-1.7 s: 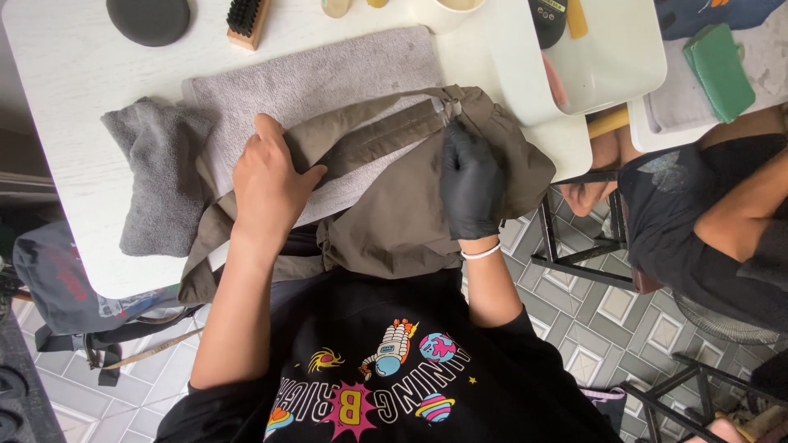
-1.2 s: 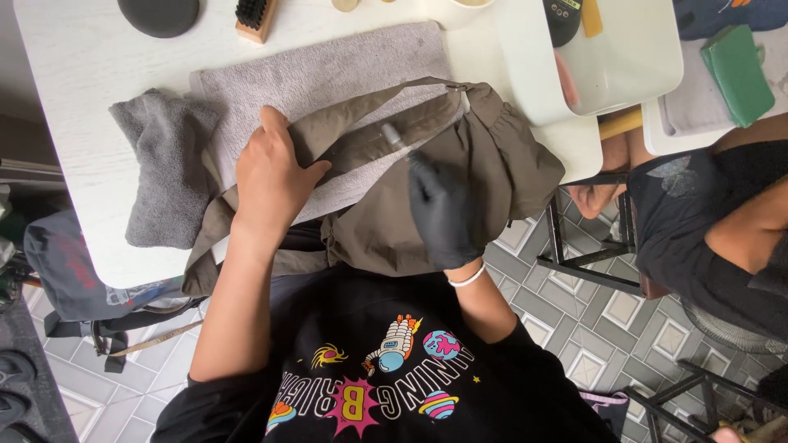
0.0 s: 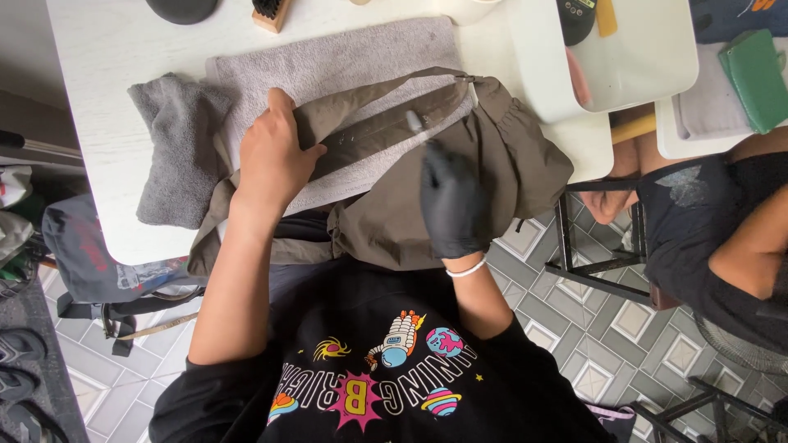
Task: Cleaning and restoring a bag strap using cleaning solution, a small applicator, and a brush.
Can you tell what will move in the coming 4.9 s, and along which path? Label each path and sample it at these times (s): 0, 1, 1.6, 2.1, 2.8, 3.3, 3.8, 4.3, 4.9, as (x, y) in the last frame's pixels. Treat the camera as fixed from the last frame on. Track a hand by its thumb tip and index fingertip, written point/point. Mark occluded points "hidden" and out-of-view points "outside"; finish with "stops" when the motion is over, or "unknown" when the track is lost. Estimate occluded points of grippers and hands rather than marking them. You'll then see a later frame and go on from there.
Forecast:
olive-brown fabric bag with strap: (406, 202) (425, 194) (444, 187) (436, 184) (430, 192) (444, 190) (435, 181) (422, 194) (424, 194)
clear toothbrush: (425, 139) (486, 87) (488, 91) (476, 93) (476, 94) (485, 92) (486, 89) (473, 95) (449, 75)
dark gray cloth: (180, 148) (179, 118) (382, 130) (389, 125) (300, 180) (397, 122) (367, 151) (293, 234) (150, 107)
left hand: (319, 155)/(289, 117) (167, 146)/(158, 103) (432, 142)/(450, 106) (400, 156)/(408, 122) (313, 201)/(302, 182) (441, 124)/(447, 100) (384, 175)/(387, 139) (289, 252)/(304, 190) (286, 174)/(233, 137)
right hand: (426, 155)/(424, 140) (481, 118)/(477, 115) (482, 107)/(500, 81) (472, 110)/(467, 101) (471, 109)/(468, 105) (473, 107)/(490, 89) (479, 106)/(469, 104) (471, 114)/(463, 116) (444, 96)/(450, 63)

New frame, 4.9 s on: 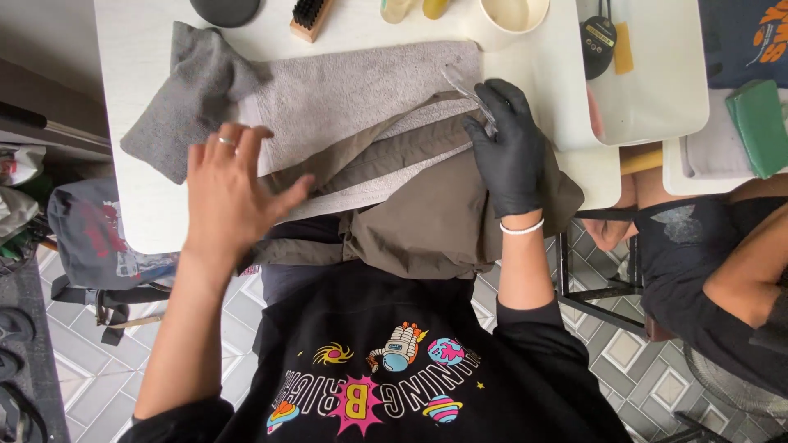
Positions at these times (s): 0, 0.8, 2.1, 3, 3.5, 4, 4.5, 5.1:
olive-brown fabric bag with strap: (441, 209) (444, 206) (446, 201) (441, 201) (444, 200) (446, 202) (431, 204) (423, 197)
clear toothbrush: (477, 98) (482, 79) (445, 65) (529, 1) (534, 13) (538, 14) (371, 126) (331, 130)
left hand: (312, 178)/(265, 138) (296, 154)/(287, 137) (311, 171)/(302, 143) (284, 156)/(280, 158) (289, 156)/(279, 155) (282, 152)/(281, 155) (269, 143)/(267, 145) (274, 154)/(278, 156)
right hand: (469, 118)/(478, 87) (486, 95)/(487, 77) (454, 75)/(447, 65) (548, 7)/(540, 24) (549, 29)/(542, 23) (551, 30)/(544, 18) (378, 126)/(369, 115) (336, 128)/(334, 133)

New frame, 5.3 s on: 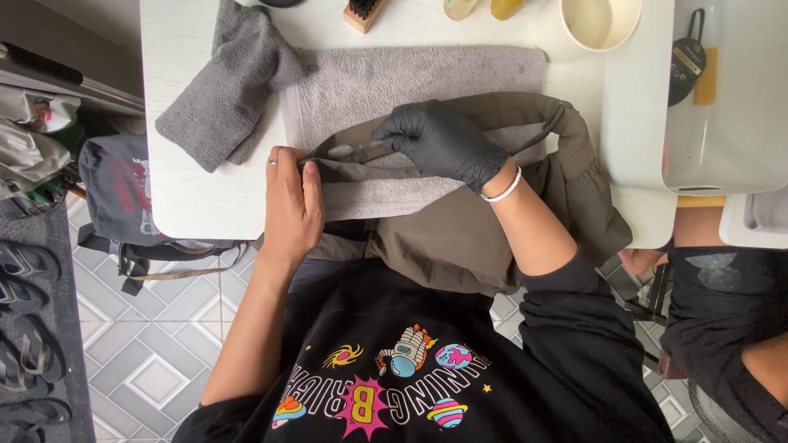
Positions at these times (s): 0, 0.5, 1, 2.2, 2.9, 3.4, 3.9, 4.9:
olive-brown fabric bag with strap: (458, 221) (456, 223) (458, 221) (467, 221) (468, 223) (497, 214) (483, 217) (487, 223)
clear toothbrush: (376, 144) (384, 135) (391, 136) (415, 148) (406, 148) (374, 158) (378, 191) (382, 184)
left hand: (305, 164)/(309, 167) (311, 169)/(314, 173) (313, 170)/(315, 172) (313, 176)/(318, 171) (311, 175)/(317, 173) (305, 169)/(311, 154) (323, 190)/(326, 180) (320, 199)/(322, 188)
right hand: (383, 137)/(384, 145) (393, 127)/(392, 137) (404, 133)/(396, 138) (421, 146)/(412, 146) (410, 147)/(403, 144) (385, 170)/(380, 165) (386, 206)/(385, 188) (384, 197)/(385, 181)

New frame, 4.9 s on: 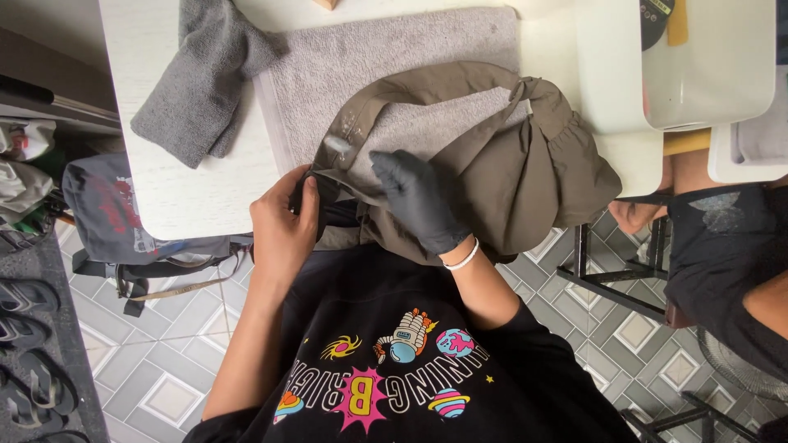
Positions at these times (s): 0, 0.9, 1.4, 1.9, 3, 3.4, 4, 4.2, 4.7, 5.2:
olive-brown fabric bag with strap: (478, 185) (488, 182) (479, 180) (475, 180) (492, 177) (494, 173) (493, 172) (493, 173) (496, 171) (478, 189)
clear toothbrush: (369, 161) (395, 150) (382, 165) (382, 164) (404, 86) (415, 82) (412, 81) (413, 84) (415, 85) outside
dark gray cloth: (203, 80) (203, 80) (203, 80) (203, 80) (243, 57) (339, 135) (352, 154) (325, 164) (217, 123) (208, 145)
left hand: (308, 181)/(309, 170) (304, 182)/(308, 171) (297, 183)/(307, 175) (302, 185)/(310, 172) (232, 63)/(214, 60) (260, 107)/(271, 74) (362, 175)/(357, 170) (334, 195)/(329, 191) (243, 109)/(199, 65) (361, 154)/(356, 139)
right hand: (373, 174)/(371, 157) (400, 165)/(397, 155) (389, 175)/(390, 170) (381, 182)/(385, 163) (419, 105)/(408, 93) (425, 103)/(419, 88) (414, 101)/(419, 80) (417, 101)/(418, 80) (416, 107)/(421, 83) outside

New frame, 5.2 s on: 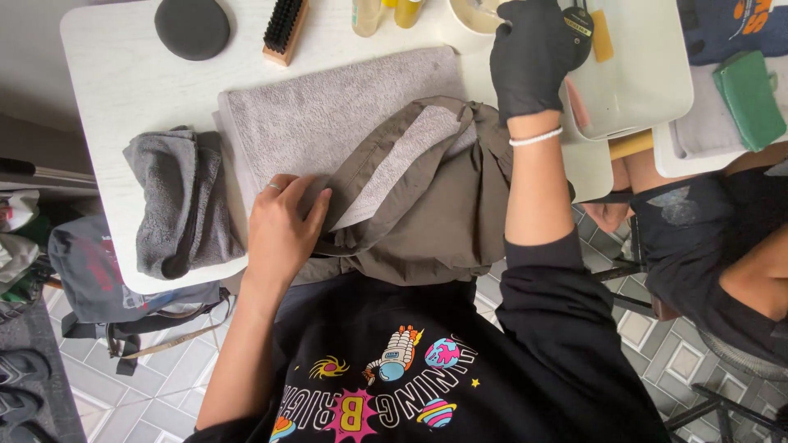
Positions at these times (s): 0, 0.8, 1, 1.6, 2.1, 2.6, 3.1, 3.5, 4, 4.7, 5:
olive-brown fabric bag with strap: (437, 212) (434, 212) (474, 202) (470, 201) (473, 202) (473, 201) (460, 202) (477, 199) (478, 198) (465, 197) (467, 197)
clear toothbrush: (502, 17) (479, 80) (386, 168) (386, 154) (389, 146) (389, 174) (371, 190) (397, 157) (397, 148) (365, 163) (371, 162)
left hand: (325, 192)/(320, 179) (317, 168)/(323, 175) (319, 166)/(318, 163) (320, 171)/(312, 165) (317, 172)/(308, 171) (315, 170)/(308, 171) (316, 169)/(307, 172) stops
right hand: (512, 25)/(502, 8) (486, 91)/(475, 75) (395, 180)/(386, 165) (393, 171)/(386, 156) (396, 159)/(389, 149) (395, 190)/(391, 183) (378, 204)/(371, 195) (403, 174)/(398, 158) (402, 163)/(398, 148) (375, 176)/(373, 168) (381, 175)/(375, 168)

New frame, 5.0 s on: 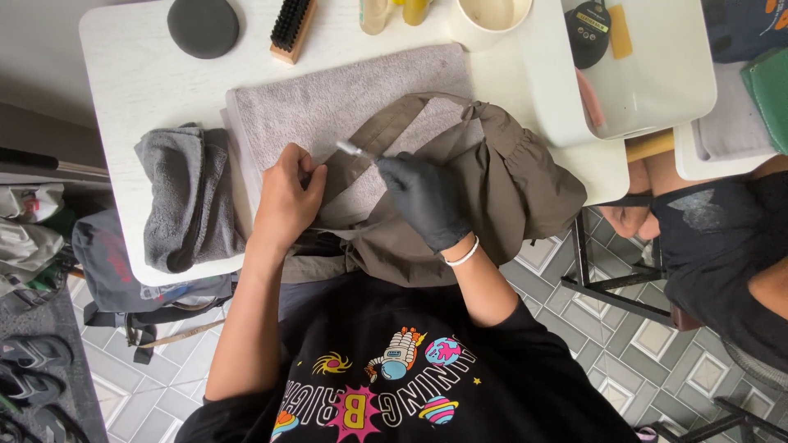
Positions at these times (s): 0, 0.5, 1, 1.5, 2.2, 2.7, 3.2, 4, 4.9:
olive-brown fabric bag with strap: (470, 197) (458, 195) (485, 197) (418, 219) (421, 213) (423, 211) (430, 211) stops
clear toothbrush: (373, 160) (359, 177) (397, 157) (408, 129) (425, 139) (424, 126) (401, 89) (433, 87) (434, 92)
dark gray cloth: (190, 197) (190, 197) (190, 197) (190, 197) (190, 197) (190, 197) (251, 125) (347, 141) (250, 224)
left hand: (319, 170)/(307, 174) (317, 170)/(306, 174) (313, 167)/(305, 175) (316, 170)/(307, 176) (316, 168)/(309, 175) (255, 152)/(222, 121) (248, 135)/(249, 94) (382, 148)/(394, 117) (292, 245)/(307, 244)
right hand: (383, 174)/(378, 166) (363, 191)/(359, 185) (405, 175)/(402, 168) (412, 145)/(409, 135) (431, 151)/(426, 140) (427, 138)/(421, 119) (413, 98)/(402, 86) (416, 104)/(442, 117) (425, 110)/(442, 115)

